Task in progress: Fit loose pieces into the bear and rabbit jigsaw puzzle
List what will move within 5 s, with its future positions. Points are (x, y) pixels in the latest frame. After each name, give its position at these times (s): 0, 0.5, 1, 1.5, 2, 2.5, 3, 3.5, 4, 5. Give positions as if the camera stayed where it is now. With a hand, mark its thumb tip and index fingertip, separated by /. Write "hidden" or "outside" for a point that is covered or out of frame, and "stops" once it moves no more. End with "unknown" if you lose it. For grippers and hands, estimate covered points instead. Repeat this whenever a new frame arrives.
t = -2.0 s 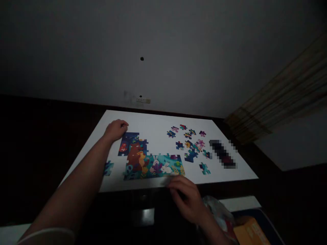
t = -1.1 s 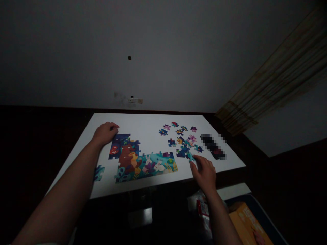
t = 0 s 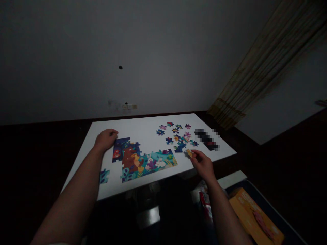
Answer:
teal puzzle piece: (189, 154) (188, 154) (194, 164) (136, 139) (134, 139) (135, 138) (135, 139) (142, 144) stops
right hand: (191, 156)/(192, 151) (189, 157)/(188, 150) (195, 168)/(191, 163) (140, 138)/(138, 138) (139, 141)/(136, 138) (138, 139)/(137, 138) (138, 139)/(138, 138) (145, 143)/(141, 142) stops

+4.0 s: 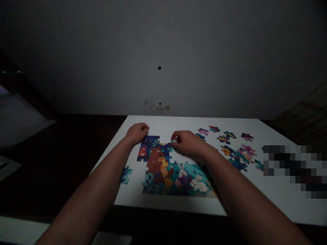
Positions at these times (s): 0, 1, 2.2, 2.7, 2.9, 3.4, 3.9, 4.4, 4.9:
teal puzzle piece: (172, 146) (173, 146) (175, 153) (174, 154) (174, 154) (173, 154) (173, 159) (187, 159) (184, 159)
right hand: (172, 144)/(171, 141) (175, 145)/(170, 143) (177, 152)/(172, 149) (174, 157)/(170, 154) (174, 159)/(171, 155) (173, 159)/(170, 153) (174, 156)/(173, 154) (180, 156)/(178, 156) (183, 159)/(180, 156)

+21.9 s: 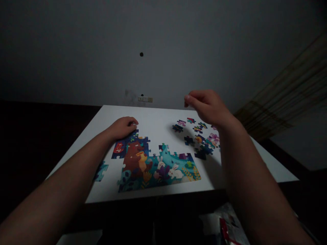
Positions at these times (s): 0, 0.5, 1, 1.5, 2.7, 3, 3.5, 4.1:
dark blue puzzle piece: (189, 141) (189, 141) (189, 141) (189, 141) (189, 141) (189, 141) (189, 142) (178, 137)
right hand: (185, 99)/(187, 109) (178, 131)/(177, 128) (178, 132)/(176, 128) (179, 126)/(177, 125) (186, 125)/(184, 121) (188, 125)/(186, 123) (193, 147)/(189, 138) (179, 134)/(175, 132)

